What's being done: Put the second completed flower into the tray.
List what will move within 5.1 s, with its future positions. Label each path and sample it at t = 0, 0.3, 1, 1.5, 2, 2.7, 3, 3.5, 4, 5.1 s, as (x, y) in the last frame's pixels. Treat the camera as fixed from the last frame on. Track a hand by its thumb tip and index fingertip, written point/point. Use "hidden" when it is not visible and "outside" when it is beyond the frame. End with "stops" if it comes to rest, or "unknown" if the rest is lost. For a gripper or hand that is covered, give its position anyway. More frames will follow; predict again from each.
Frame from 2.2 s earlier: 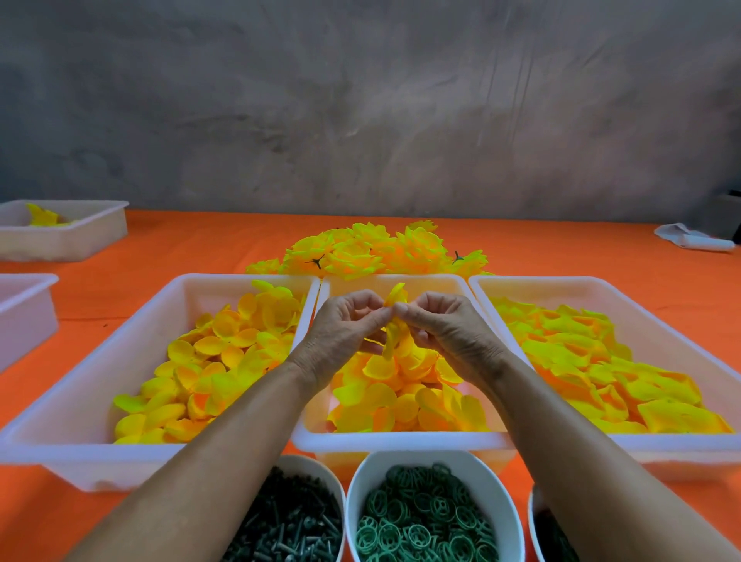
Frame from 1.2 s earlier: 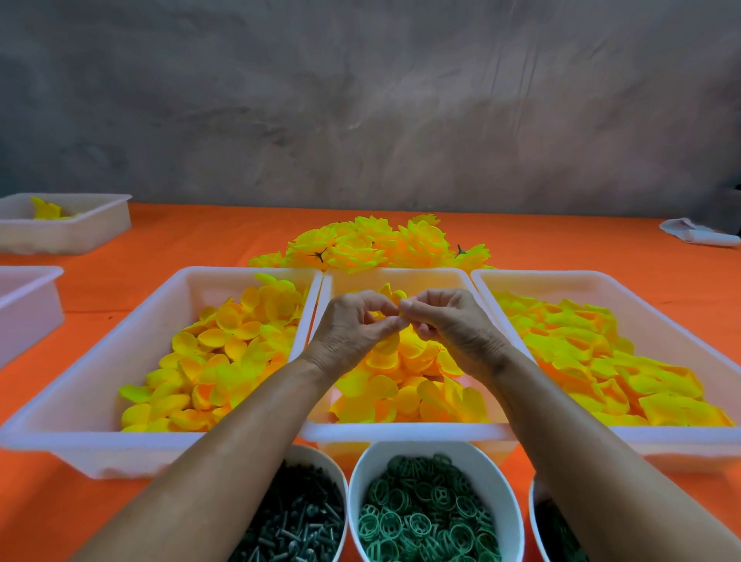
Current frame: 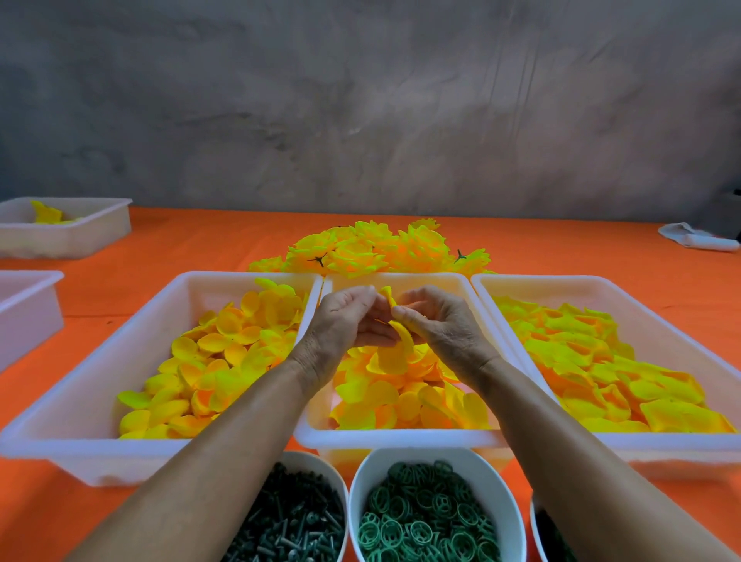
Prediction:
small yellow fabric petal piece: (394, 327) (384, 324) (386, 317) (391, 310) (395, 315) (373, 300) (382, 303) (382, 303) (352, 293) (373, 311)
small yellow-green fabric petal piece: hidden hidden hidden hidden hidden (398, 308) (404, 310) (404, 315) (411, 310) (390, 376)
left hand: (378, 291)/(392, 310) (394, 312)/(373, 288) (391, 308)/(370, 275) (407, 311)/(384, 314) (408, 325)/(395, 315) (357, 289)/(354, 293) (370, 298)/(361, 301) (367, 297)/(355, 303) (343, 288)/(338, 290) (351, 300)/(348, 298)
right hand: (393, 308)/(393, 308) (400, 290)/(378, 319) (397, 309)/(410, 318) (398, 302)/(427, 316) (399, 295)/(407, 320) (413, 302)/(411, 301) (403, 308)/(404, 302) (404, 308)/(415, 296) (407, 303)/(415, 283) (404, 299)/(405, 303)

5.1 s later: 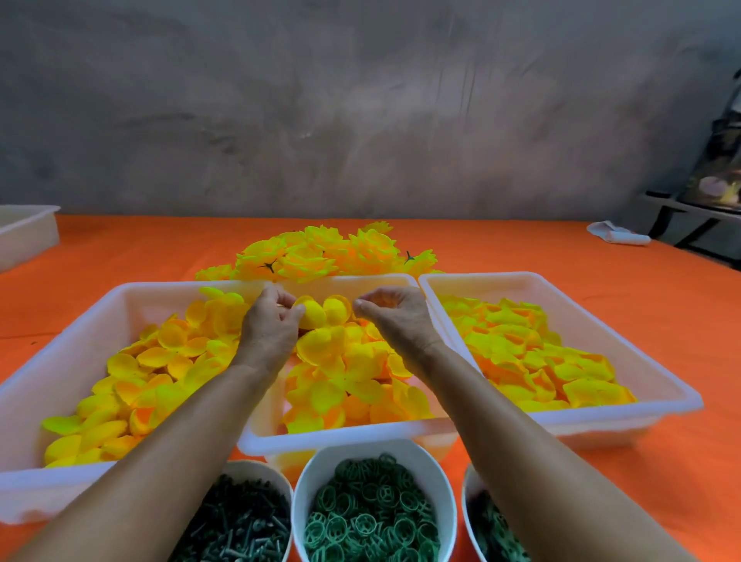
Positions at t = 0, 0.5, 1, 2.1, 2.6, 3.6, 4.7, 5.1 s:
large yellow four-lobed petal piece: hidden hidden (513, 385) (470, 316) (472, 314) (459, 293) (467, 297) (473, 312)
left hand: (301, 305)/(297, 304) (308, 325)/(302, 327) (378, 305)/(364, 304) (455, 314)/(454, 312) (458, 304)/(461, 299) (448, 300)/(440, 306) (464, 308)/(461, 294) (447, 291)/(458, 293)
right hand: (351, 302)/(352, 305) (452, 311)/(451, 307) (496, 371)/(497, 352) (494, 320)/(492, 312) (492, 314)/(494, 312) (488, 307)/(489, 302) (484, 314)/(491, 312) (484, 313)/(507, 322)

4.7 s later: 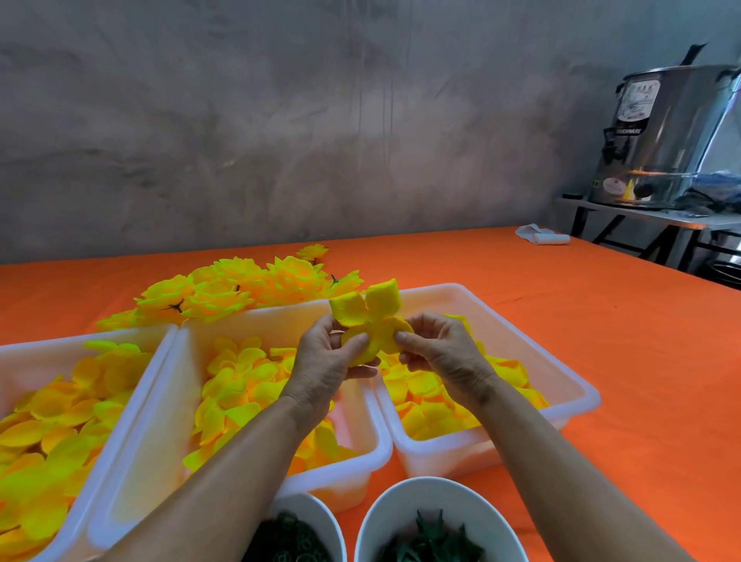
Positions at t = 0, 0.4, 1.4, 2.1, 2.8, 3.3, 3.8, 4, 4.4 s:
large yellow four-lobed petal piece: (372, 321) (379, 336) (390, 329) (401, 331) (449, 308) (453, 307) (458, 307) (426, 301) (408, 325)
large yellow-green fabric petal piece: hidden hidden hidden (351, 332) (377, 335) (406, 351) (416, 378) stops
left hand: (369, 333)/(365, 318) (350, 317)/(361, 318) (379, 325)/(379, 330) (344, 314)/(345, 310) (363, 324)/(363, 323) (380, 343)/(382, 321) (393, 349)/(396, 345) (388, 332)/(388, 325) (400, 340)/(392, 314)
right hand: (392, 336)/(396, 334) (391, 335)/(412, 342) (398, 337)/(395, 302) (410, 343)/(405, 318) (454, 308)/(458, 315) unknown

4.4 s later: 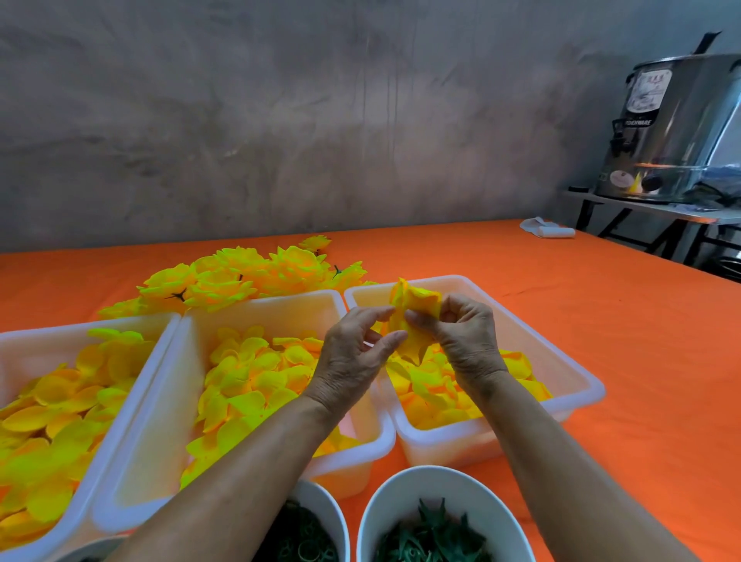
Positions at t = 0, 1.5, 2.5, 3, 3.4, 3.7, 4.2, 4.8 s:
large yellow four-lobed petal piece: (412, 315) (384, 318) (382, 326) (384, 321) (378, 314) (380, 313) (339, 306) (364, 309)
large yellow fabric petal piece: hidden (430, 308) (416, 319) (437, 303) (436, 302) (439, 301) (476, 316) hidden
left hand: (404, 330)/(396, 304) (346, 308)/(358, 317) (375, 325)/(375, 336) (369, 320)/(364, 337) (365, 312)/(362, 332) (368, 310)/(367, 331) (327, 304)/(329, 321) (356, 309)/(358, 313)
right hand: (404, 317)/(419, 321) (433, 301)/(428, 311) (389, 327)/(398, 321) (433, 299)/(433, 310) (444, 295)/(441, 309) (450, 298)/(446, 308) (483, 297)/(484, 316) (410, 308)/(415, 294)

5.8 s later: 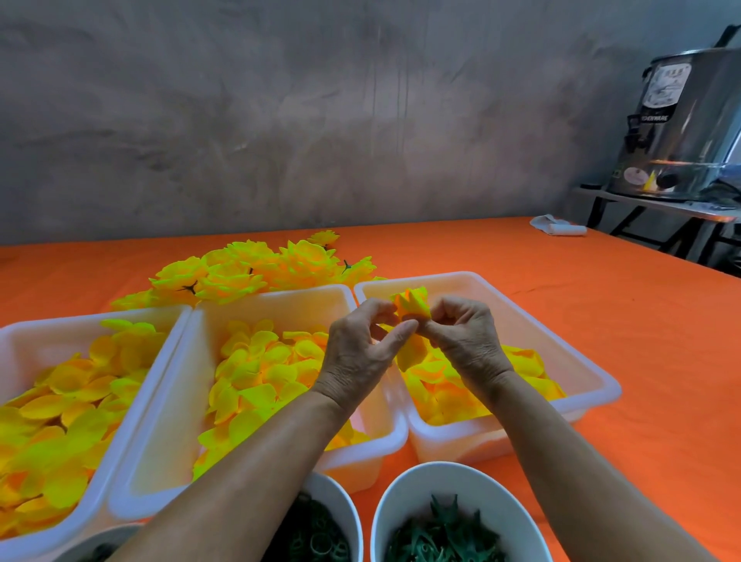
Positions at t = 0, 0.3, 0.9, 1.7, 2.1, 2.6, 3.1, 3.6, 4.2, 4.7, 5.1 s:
large yellow four-lobed petal piece: (409, 320) (408, 323) (395, 338) (388, 336) (384, 331) (384, 320) (372, 305) (343, 298) (384, 315) (451, 346) (437, 359)
large yellow-green fabric petal piece: hidden hidden hidden hidden (409, 321) (433, 302) (457, 295) (436, 336) (419, 382) stops
left hand: (414, 318)/(403, 304) (413, 324)/(398, 305) (397, 312)/(392, 318) (389, 326)/(384, 331) (370, 323)/(372, 318) (363, 312)/(363, 317) (354, 297)/(351, 296) (329, 299)/(327, 296) (371, 309)/(363, 302) (353, 286)/(356, 293) (327, 249)/(330, 260)
right hand: (402, 318)/(430, 330) (397, 323)/(435, 331) (392, 331)/(421, 342) (383, 351)/(421, 349) (410, 313)/(422, 321) (436, 303)/(428, 306) (468, 293)/(462, 297) (448, 317)/(446, 331) (410, 308)/(400, 328) (464, 307)/(455, 322) unknown

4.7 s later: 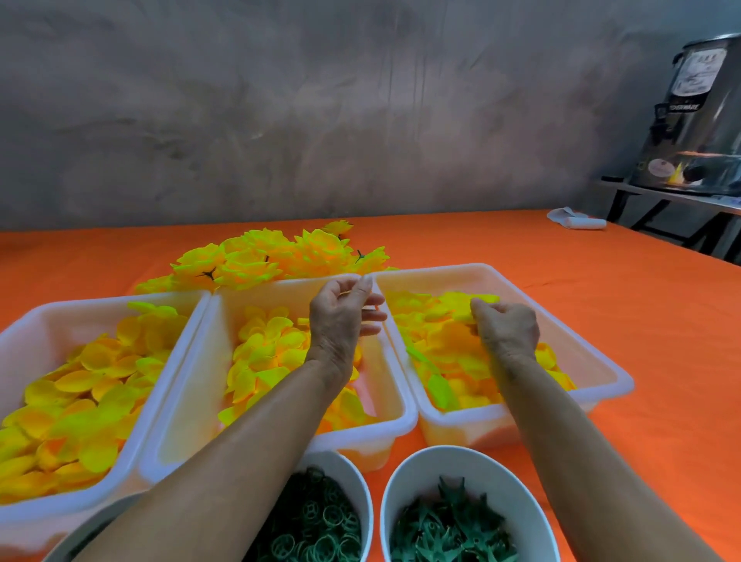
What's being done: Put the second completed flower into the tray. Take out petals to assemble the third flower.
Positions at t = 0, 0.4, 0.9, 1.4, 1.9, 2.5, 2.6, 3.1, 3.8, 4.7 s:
large yellow four-lobed petal piece: (461, 336) (447, 349) hidden hidden hidden hidden hidden hidden hidden hidden
small dark green plastic stem piece: hidden hidden hidden hidden hidden hidden (131, 551) outside outside outside
left hand: (366, 275)/(368, 282) (341, 238)/(344, 249) (251, 328)/(262, 341) (76, 517)/(74, 544) outside outside outside outside (76, 538)/outside unknown

